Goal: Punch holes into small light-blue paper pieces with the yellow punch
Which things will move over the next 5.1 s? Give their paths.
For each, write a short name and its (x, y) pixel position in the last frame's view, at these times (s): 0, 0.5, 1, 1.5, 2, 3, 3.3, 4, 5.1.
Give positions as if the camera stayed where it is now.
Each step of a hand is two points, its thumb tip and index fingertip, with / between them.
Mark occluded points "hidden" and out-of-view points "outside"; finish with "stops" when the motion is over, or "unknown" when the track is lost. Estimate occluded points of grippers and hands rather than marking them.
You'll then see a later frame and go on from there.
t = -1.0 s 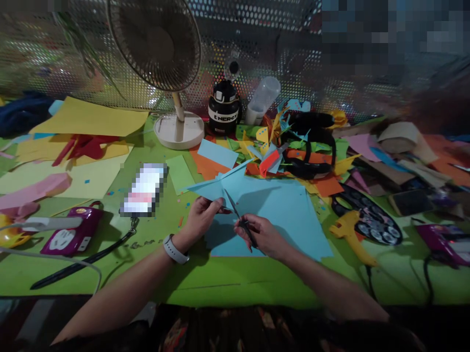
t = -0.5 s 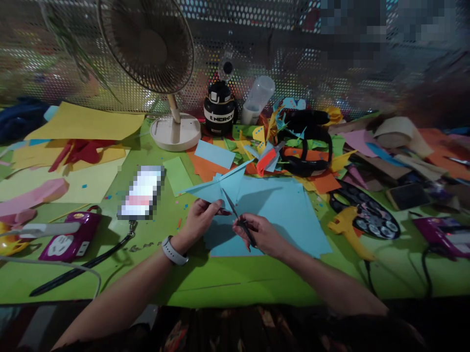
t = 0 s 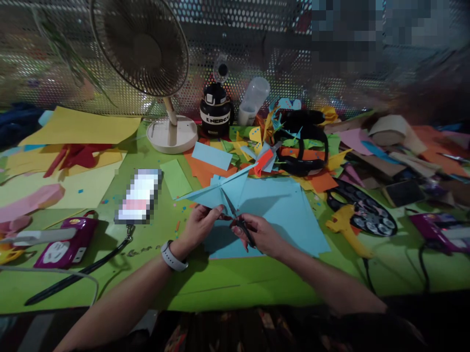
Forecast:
folded light-blue paper: (219, 194) (219, 194) (218, 195) (219, 195) (218, 195) (218, 191) (229, 198) (243, 220) (241, 217)
black-handled scissors: (239, 219) (238, 219) (237, 220) (237, 220) (237, 220) (273, 202) (280, 203) (286, 211) (286, 211)
left hand: (225, 206)/(223, 213) (226, 207)/(226, 215) (226, 208)/(225, 216) (226, 208)/(226, 217) (226, 209)/(226, 219) (219, 198)/(217, 203) (226, 205)/(222, 215) (241, 221)/(230, 233) (227, 221)/(235, 216)
right hand: (230, 232)/(236, 231) (229, 232)/(235, 231) (229, 232)/(234, 230) (229, 232)/(234, 231) (228, 232)/(234, 230) (268, 212)/(271, 201) (286, 211)/(286, 205) (263, 228)/(254, 215) (308, 225)/(305, 211)

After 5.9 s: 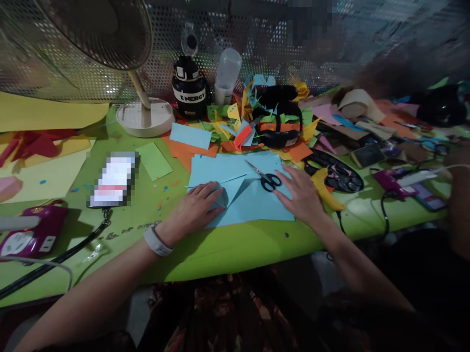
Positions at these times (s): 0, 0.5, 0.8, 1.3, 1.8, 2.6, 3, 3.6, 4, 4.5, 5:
left hand: (223, 207)/(224, 191) (221, 207)/(220, 189) (221, 206)/(220, 190) (223, 206)/(221, 190) (225, 207)/(221, 191) (213, 199)/(220, 185) (213, 201)/(223, 192) stops
right hand: (277, 189)/(275, 171) (234, 192)/(227, 191) (230, 190)/(230, 189) (275, 188)/(274, 180) (246, 185)/(239, 169) (240, 190)/(229, 182) (231, 187)/(230, 187) (228, 185)/(229, 186) (228, 184)/(231, 180) (231, 184)/(231, 179) (227, 183)/(228, 179)

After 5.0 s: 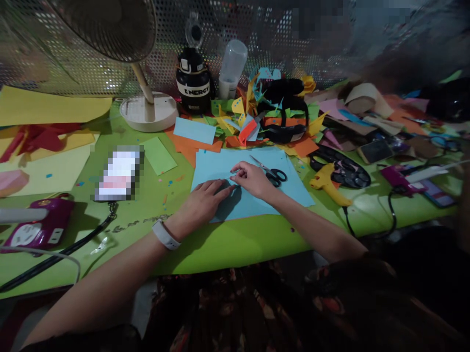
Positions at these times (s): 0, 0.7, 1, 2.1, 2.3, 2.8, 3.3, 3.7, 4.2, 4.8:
folded light-blue paper: (231, 184) (231, 182) (231, 183) (233, 184) (234, 183) (239, 184) (238, 183) (237, 183) (239, 185) (241, 185)
left hand: (216, 197)/(232, 188) (234, 208)/(235, 185) (234, 208)/(235, 185) (234, 207)/(235, 188) (234, 207)/(234, 187) (235, 206)/(236, 189) (234, 206)/(234, 189) (235, 206)/(235, 189) (241, 185)/(227, 193) (245, 191)/(231, 198)
right hand: (231, 179)/(232, 174) (231, 177)/(230, 174) (231, 177)/(229, 173) (237, 200)/(234, 182) (237, 200)/(234, 182) (250, 190)/(249, 180) (240, 187)/(254, 189) stops

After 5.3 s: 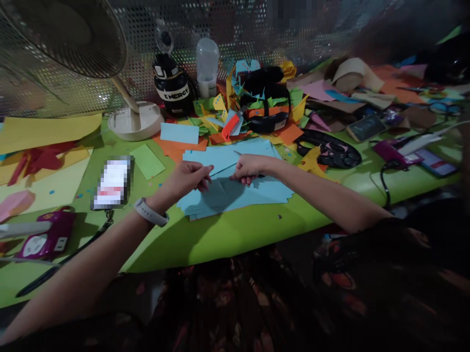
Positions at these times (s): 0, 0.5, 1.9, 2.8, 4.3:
left hand: (216, 172)/(212, 182) (217, 204)/(211, 174) (206, 197)/(214, 191) (204, 190)/(212, 186) (217, 198)/(214, 183)
right hand: (230, 180)/(240, 181) (223, 192)/(236, 191) (215, 184)/(219, 185) (218, 180)/(218, 181) (227, 180)/(221, 181)

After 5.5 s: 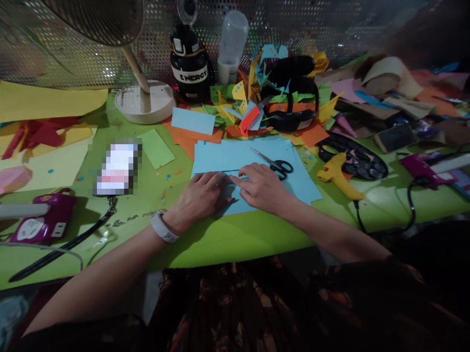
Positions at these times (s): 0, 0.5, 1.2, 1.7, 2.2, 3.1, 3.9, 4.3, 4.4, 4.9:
folded light-blue paper: (231, 180) (231, 179) (230, 178) (221, 181) (228, 178) (219, 183) (238, 175) (228, 175) stops
left hand: (231, 199)/(227, 181) (232, 202)/(228, 181) (232, 202)/(227, 181) (212, 195)/(211, 185) (235, 187)/(219, 194) (215, 189)/(198, 198) (247, 207)/(240, 175) (219, 180)/(219, 167) (218, 180)/(221, 170) (223, 186)/(224, 171)
right hand: (242, 186)/(232, 178) (239, 184)/(236, 183) (228, 186)/(241, 190) (230, 187)/(241, 190) (228, 187)/(241, 190) (226, 188)/(241, 191) (292, 183)/(292, 190) (249, 180)/(247, 179) (240, 182)/(238, 179) (239, 179)/(235, 177)

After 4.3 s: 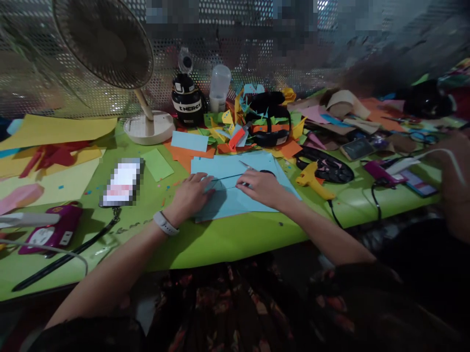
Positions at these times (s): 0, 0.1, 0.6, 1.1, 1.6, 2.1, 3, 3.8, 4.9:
folded light-blue paper: (221, 184) (221, 184) (222, 185) (224, 178) (231, 181) (224, 184) (224, 186) (223, 183) (229, 186)
yellow glue gun: (310, 177) (310, 177) (310, 177) (310, 177) (310, 177) (309, 176) (319, 167) (313, 173) (311, 171)
left hand: (213, 188)/(213, 177) (213, 188)/(215, 180) (217, 193)/(217, 180) (210, 197)/(224, 184) (208, 192)/(226, 184) (217, 194)/(221, 183) (218, 201)/(220, 187) (215, 196)/(220, 188) (223, 202)/(229, 196)
right hand: (239, 186)/(238, 187) (231, 189)/(230, 187) (230, 187)/(228, 186) (225, 202)/(220, 197) (255, 180)/(249, 174) (309, 188)/(315, 176) (298, 170)/(295, 168) (313, 182)/(319, 170) (240, 182)/(234, 184)

